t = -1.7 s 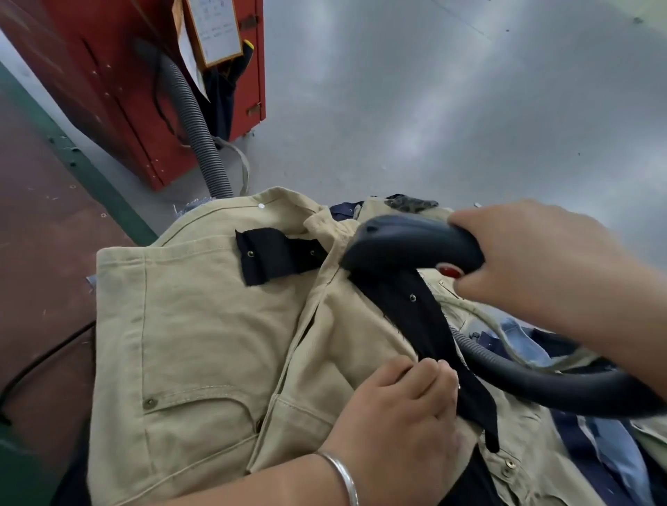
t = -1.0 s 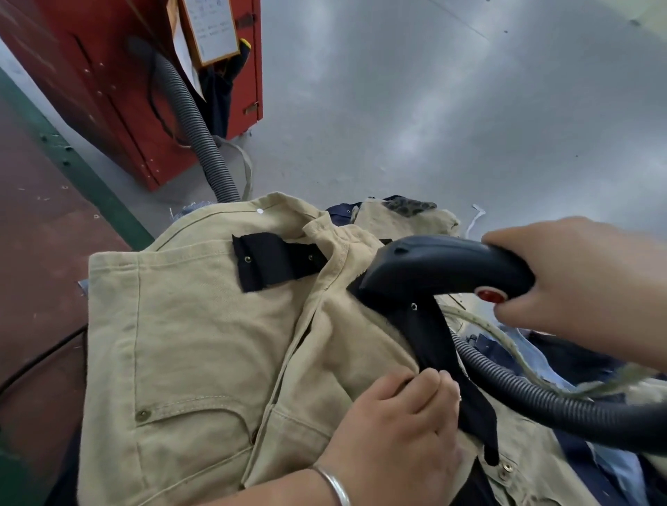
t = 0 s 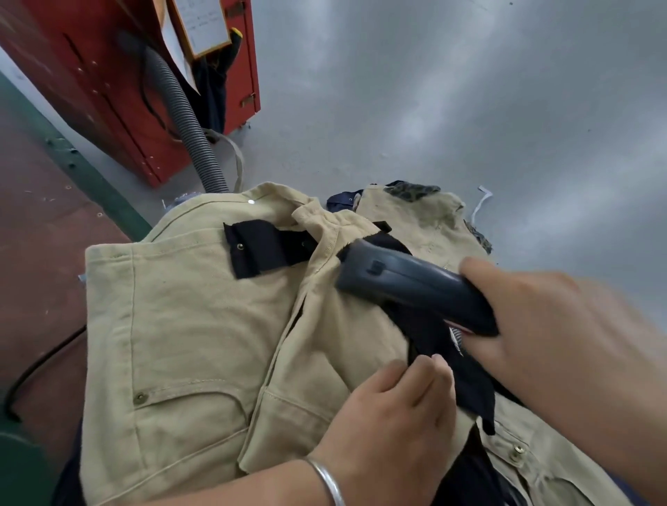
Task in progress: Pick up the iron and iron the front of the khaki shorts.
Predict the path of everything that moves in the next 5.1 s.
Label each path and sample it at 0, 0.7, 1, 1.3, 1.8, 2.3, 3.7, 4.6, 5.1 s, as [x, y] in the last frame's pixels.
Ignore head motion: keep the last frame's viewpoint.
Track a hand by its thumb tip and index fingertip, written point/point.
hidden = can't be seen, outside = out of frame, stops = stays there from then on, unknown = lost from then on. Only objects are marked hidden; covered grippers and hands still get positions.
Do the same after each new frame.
black handheld iron with red button and hose: [417, 286] [516, 172] [563, 192] [520, 275] [399, 230] [440, 121] [443, 262] [460, 264] [390, 127]
khaki shorts with black cuffs: [266, 344] [275, 331] [267, 308] [272, 331] stops
left hand: [432, 402]/[437, 375] [405, 337]/[417, 307] [390, 292]/[398, 267] [461, 432]/[429, 351] [456, 429]/[415, 353] [471, 393]/[438, 342] [437, 404]/[418, 348] [436, 414]/[422, 359] [430, 423]/[414, 359]
right hand: [457, 337]/[478, 301] [537, 234]/[537, 198] [594, 269]/[586, 230] [570, 344]/[561, 308] [428, 257]/[440, 241] [464, 180]/[472, 166] [478, 299]/[493, 282] [499, 322]/[506, 297] [418, 172]/[431, 160]

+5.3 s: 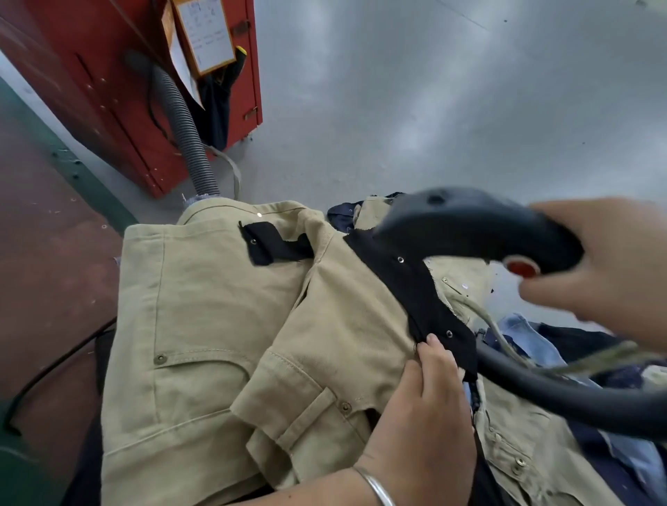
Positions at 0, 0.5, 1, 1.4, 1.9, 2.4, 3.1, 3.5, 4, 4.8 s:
black handheld iron with red button and hose: [477, 226] [380, 207] [535, 259] [496, 320] [435, 188] [588, 260] [481, 289] [441, 192] [528, 333] [547, 248]
khaki shorts with black cuffs: [276, 339] [276, 339] [275, 331] [275, 329] [276, 330] [289, 331] [286, 328] [281, 327] [286, 324] [282, 329]
left hand: [444, 451]/[425, 383] [440, 427]/[422, 363] [446, 438]/[422, 377] [443, 406]/[420, 366] [434, 424]/[410, 376] [437, 381]/[424, 391] [413, 381]/[413, 366] [418, 380]/[413, 373] [411, 394]/[416, 374] [423, 404]/[422, 399]
right hand: [504, 290]/[499, 251] [409, 237]/[415, 222] [565, 327]/[545, 290] [511, 371]/[511, 358] [451, 230]/[454, 219] [613, 337]/[588, 286] [501, 336]/[508, 329] [465, 238]/[464, 224] [556, 399]/[540, 358] [593, 308]/[562, 272]

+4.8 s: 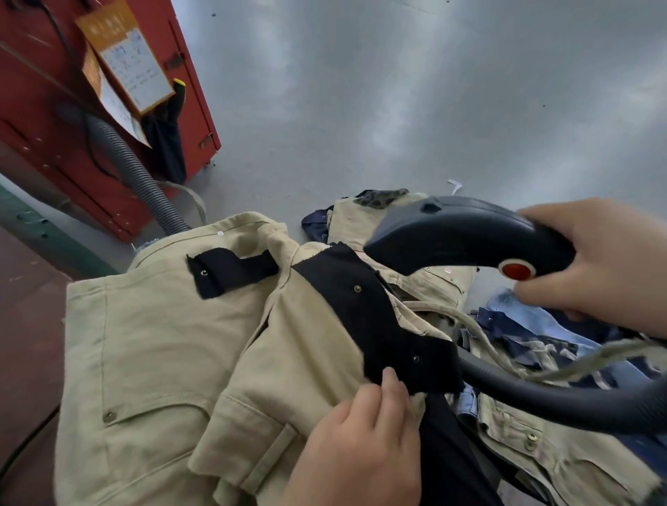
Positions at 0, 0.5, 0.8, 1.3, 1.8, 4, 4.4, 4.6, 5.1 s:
black handheld iron with red button and hose: [471, 234] [491, 259] [467, 274] [499, 141] [398, 264] [590, 84] [600, 128] [594, 144] [530, 285]
khaki shorts with black cuffs: [240, 360] [245, 364] [244, 362] [239, 359] [239, 358] hidden [320, 334] [326, 347] [292, 315]
left hand: [392, 409]/[391, 404] [399, 399]/[388, 382] [384, 396]/[383, 401] [389, 430]/[336, 362] [394, 412]/[370, 366] unknown
right hand: [518, 289]/[493, 254] [558, 327]/[510, 279] [532, 334]/[497, 299] [575, 207]/[556, 161] [428, 299]/[428, 276] [610, 177]/[610, 139] [623, 212]/[624, 169] [619, 228]/[618, 184] [571, 360]/[552, 318]

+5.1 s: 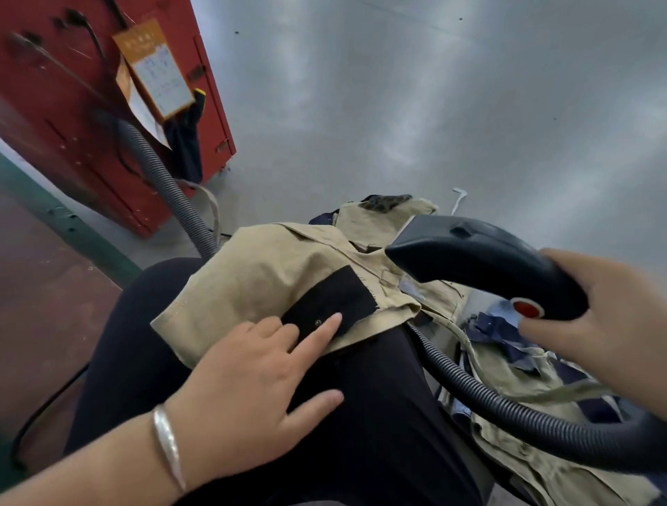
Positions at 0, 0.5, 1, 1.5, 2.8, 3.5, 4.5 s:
black handheld iron with red button and hose: [490, 263] [429, 300] [415, 194] [411, 277] [464, 221] [407, 235] [395, 216]
khaki shorts with black cuffs: [281, 287] [269, 289] stops
left hand: [344, 391]/[342, 306] [356, 365]/[339, 324] [363, 373]/[339, 326] [361, 379]/[334, 330] [369, 388]/[333, 334] [373, 392]/[333, 332] [371, 400]/[330, 340]
right hand: [519, 326]/[511, 294] [452, 351]/[468, 337] [431, 244]/[440, 229] [436, 316]/[442, 307] [487, 282]/[483, 256] [424, 274]/[436, 265] [421, 268]/[421, 244]

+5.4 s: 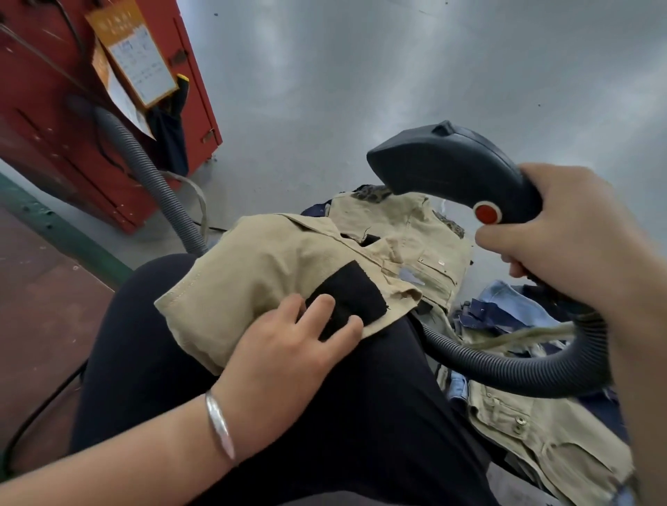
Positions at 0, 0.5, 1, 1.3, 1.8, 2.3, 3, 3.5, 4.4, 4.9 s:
black handheld iron with red button and hose: [459, 169] [487, 159] [497, 152] [492, 172] [472, 228] [412, 268] [458, 155] [520, 163] [483, 157] [414, 148]
khaki shorts with black cuffs: [279, 276] [263, 326] [246, 379] [286, 375] [263, 375] [249, 345] [242, 319] [257, 335] [238, 324] [268, 353]
right hand: [476, 229]/[483, 208] [502, 225]/[500, 190] [528, 227]/[511, 184] [523, 239]/[506, 200] [496, 286]/[486, 254] [439, 306]/[454, 293] [472, 205]/[472, 181] [540, 228]/[534, 194] [505, 230]/[503, 185] [442, 212]/[450, 191]

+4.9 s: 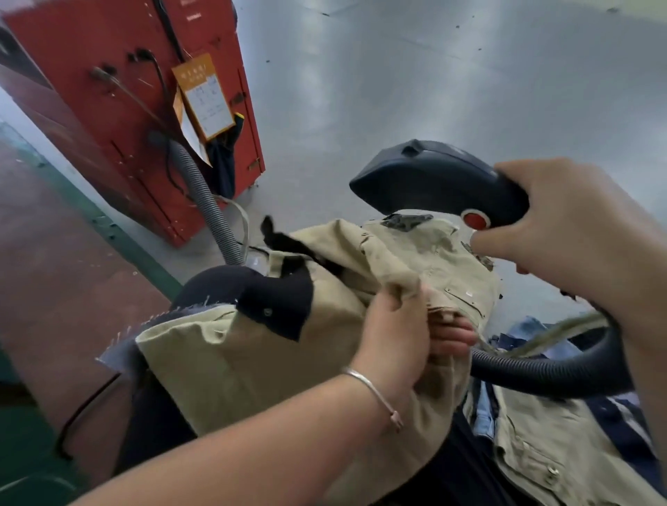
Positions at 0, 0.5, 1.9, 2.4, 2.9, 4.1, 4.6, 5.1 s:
black handheld iron with red button and hose: [443, 183] [433, 213] [437, 188] [457, 236] [524, 216] [444, 235] [408, 254] [461, 230]
khaki shorts with black cuffs: [307, 349] [341, 355] hidden [421, 402] [406, 345] [407, 336] [411, 345] [411, 346]
left hand: [429, 282]/[452, 314] [297, 388]/[262, 259] unknown
right hand: [466, 237]/[474, 220] [458, 259]/[465, 243] [482, 246]/[464, 210] [487, 290]/[482, 260] [557, 288]/[561, 250] [464, 282]/[462, 258] [430, 286]/[436, 276] [482, 282]/[483, 257]

